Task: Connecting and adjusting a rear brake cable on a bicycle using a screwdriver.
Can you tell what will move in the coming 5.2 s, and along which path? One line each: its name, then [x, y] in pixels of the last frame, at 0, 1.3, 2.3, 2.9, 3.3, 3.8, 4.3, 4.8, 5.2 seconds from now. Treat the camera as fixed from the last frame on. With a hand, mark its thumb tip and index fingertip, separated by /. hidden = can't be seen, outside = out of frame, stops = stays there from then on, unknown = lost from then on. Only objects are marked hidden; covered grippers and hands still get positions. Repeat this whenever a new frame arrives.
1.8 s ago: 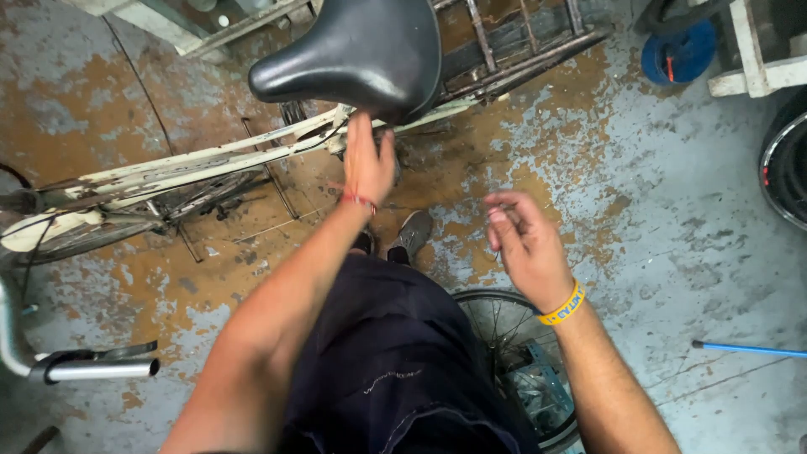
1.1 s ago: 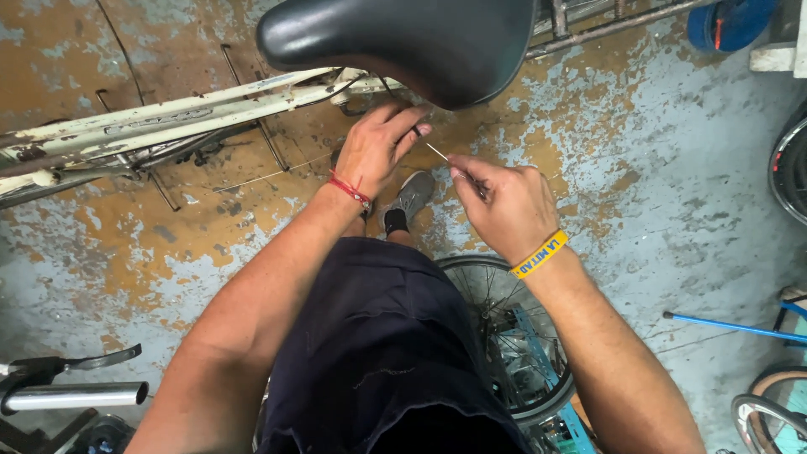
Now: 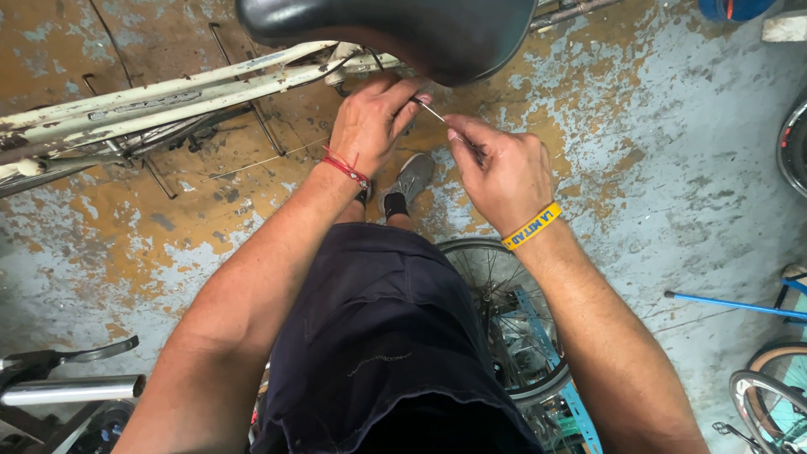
thin silver metal cable: [440, 117] [443, 112] [437, 106] [434, 112] [434, 121] [463, 127] [477, 158] [437, 139] [461, 147]
black brake cable housing: [386, 74] [383, 76] [379, 69] [377, 57] [382, 62] [388, 69] [393, 76] stops
left hand: [418, 102]/[425, 91] [428, 106]/[425, 92] [420, 97]/[420, 77] [407, 78]/[403, 76] [405, 76]/[401, 73] [419, 74]/[410, 54] [417, 103]/[417, 97] [425, 126]/[433, 113] [425, 111]/[421, 108]
right hand: [453, 135]/[447, 119] [451, 140]/[468, 136] [448, 124]/[449, 107] [449, 133]/[442, 116] [450, 141]/[443, 124] [464, 151]/[467, 134] [459, 159]/[453, 150] [426, 132]/[417, 121] [464, 158]/[459, 164]

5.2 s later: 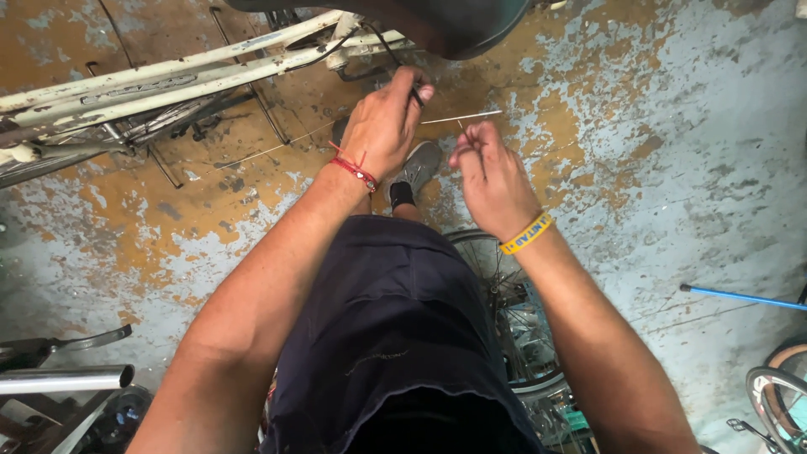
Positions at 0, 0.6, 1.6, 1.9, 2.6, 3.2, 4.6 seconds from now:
thin silver metal cable: [463, 130] [437, 102] [443, 95] [443, 97] [440, 94] [450, 82] [431, 82]
black brake cable housing: [393, 58] [393, 55] [397, 58] [399, 61] [403, 51] [424, 52] [419, 70]
left hand: [424, 92]/[421, 89] [432, 75]/[414, 82] [436, 77]/[421, 77] [436, 82]/[422, 79] [430, 83]/[423, 87] [388, 45]/[391, 40] [414, 44]/[421, 76]
right hand: [466, 142]/[461, 148] [452, 119]/[438, 105] [456, 112]/[444, 94] [466, 116]/[450, 96] [443, 103]/[436, 103] [451, 92]/[451, 94] [432, 89]/[436, 100]

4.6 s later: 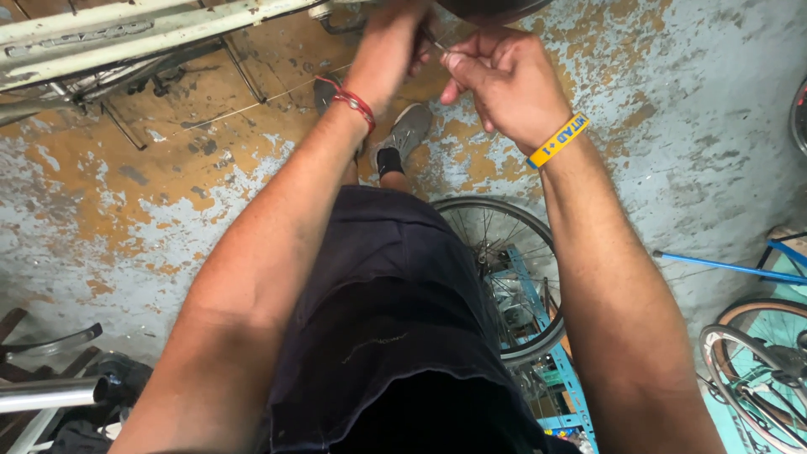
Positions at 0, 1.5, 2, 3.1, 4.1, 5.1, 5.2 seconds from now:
thin silver metal cable: [443, 49] hidden [429, 38] [449, 70] [434, 69] [447, 73] [449, 74]
black brake cable housing: [426, 32] hidden hidden [430, 44] [400, 26] stops
left hand: outside/[429, 38] outside/[397, 19] outside/[400, 17] outside/[410, 41] [401, 11]/[380, 33] [404, 16]/[400, 32] [404, 15]/[401, 31]
right hand: [444, 57]/[447, 71] [449, 50]/[465, 54] [437, 45]/[440, 67] [450, 80]/[436, 80] [400, 64]/[404, 46] [466, 105]/[462, 89] [471, 106]/[465, 91]

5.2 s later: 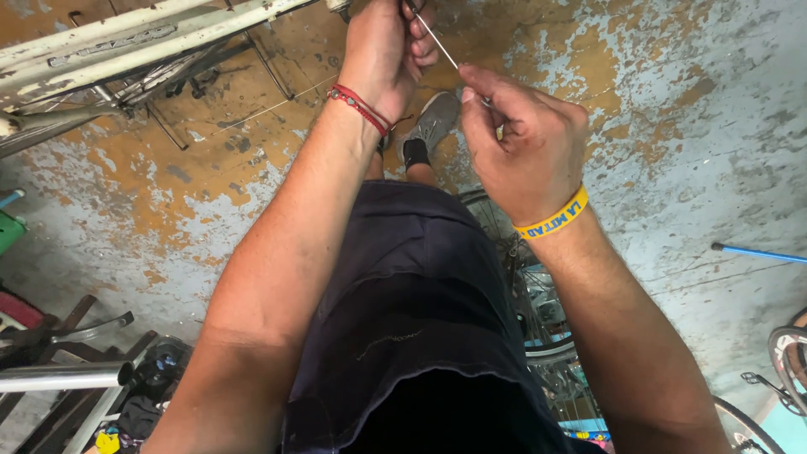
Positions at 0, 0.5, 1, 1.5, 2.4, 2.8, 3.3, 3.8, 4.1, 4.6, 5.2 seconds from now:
thin silver metal cable: [449, 57] [450, 54] [455, 51] [455, 54] [464, 58] [470, 51] [465, 63] [453, 62] [454, 50] [467, 60] [470, 84]
black brake cable housing: [409, 6] [411, 4] [413, 2] [411, 0] outside outside outside outside [432, 7] outside outside
left hand: outside/[404, 15] outside/[408, 16] outside/[410, 14] outside/[411, 13] outside/[417, 18] outside/[429, 29] outside/[434, 29] outside/[439, 25] outside/[438, 28] stops
right hand: [473, 90]/[466, 74] [478, 84]/[467, 70] [479, 83]/[471, 64] [480, 85]/[470, 68] [487, 91]/[477, 68] [479, 64]/[480, 56] [455, 55]/[456, 51] [446, 56]/[444, 57] [444, 50]/[447, 44] [456, 55]/[454, 68] [471, 94]/[475, 115]

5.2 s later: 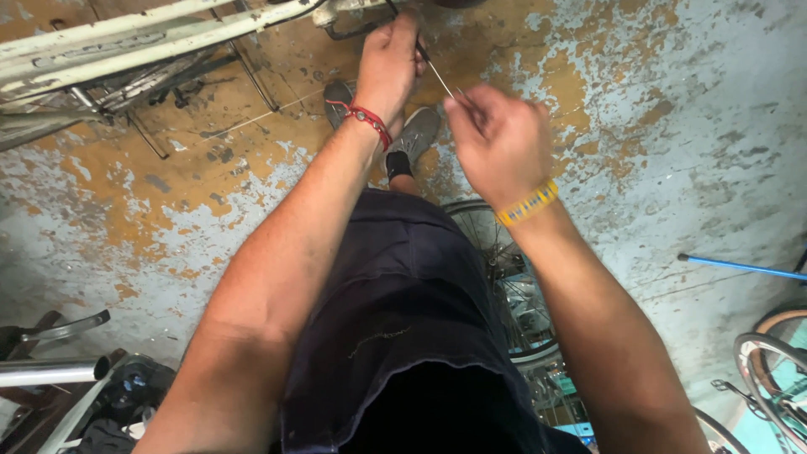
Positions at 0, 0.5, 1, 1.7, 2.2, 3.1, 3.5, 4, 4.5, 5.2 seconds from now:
thin silver metal cable: [448, 91] [448, 101] [482, 143] [492, 187] [456, 121] [410, 114] [416, 85] [403, 52] [401, 48] [408, 61]
black brake cable housing: [397, 15] [394, 14] [393, 14] outside outside [367, 1] outside outside outside [371, 7]
left hand: [411, 7]/[420, 47] [407, 14]/[419, 52] [421, 28]/[422, 64] [381, 6]/[381, 41] [386, 3]/[380, 41] outside/[390, 34] [388, 2]/[393, 29] [389, 12]/[394, 27] outside/[395, 27] [391, 9]/[403, 49]
right hand: [449, 99]/[452, 119] [448, 113]/[454, 133] [507, 183]/[503, 187] [520, 234]/[519, 231] [477, 164]/[480, 166] [404, 131]/[408, 132] [433, 72]/[424, 92] [402, 64]/[392, 70] [398, 60]/[393, 81] [411, 70]/[399, 91]

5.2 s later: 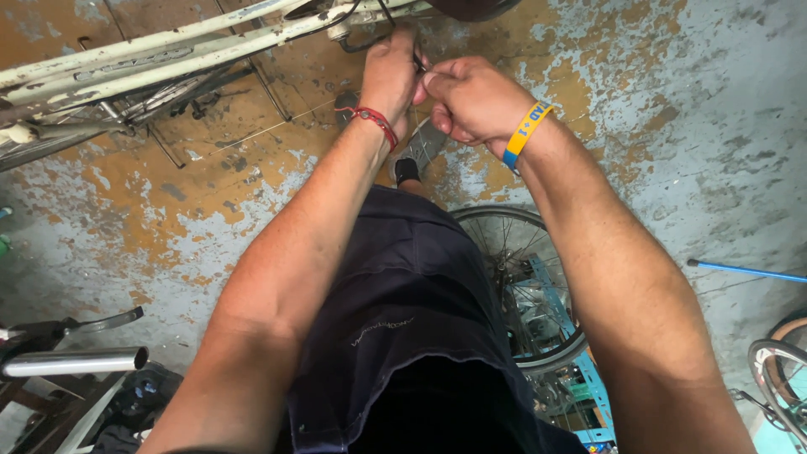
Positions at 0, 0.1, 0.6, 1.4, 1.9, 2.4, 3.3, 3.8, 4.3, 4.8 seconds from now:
thin silver metal cable: [426, 73] [427, 70] [447, 92] [448, 87] [440, 83] [448, 66] [482, 142] [499, 180] hidden hidden
black brake cable housing: [391, 24] [391, 24] [404, 23] [404, 24] [407, 18] [390, 21] [398, 19] hidden hidden hidden
left hand: [409, 26]/[420, 62] [407, 20]/[408, 65] [421, 35]/[440, 72] [419, 30]/[436, 71] [423, 24]/[431, 61] [406, 25]/[421, 64] [413, 12]/[422, 65] [417, 154]/[437, 150] outside outside
right hand: [429, 81]/[417, 101] [428, 75]/[421, 102] [453, 107]/[444, 110] [457, 99]/[451, 98] [448, 93]/[431, 100] [461, 73]/[447, 92] [589, 152]/[577, 148] [499, 199]/[488, 190] [341, 354]/[336, 343] outside

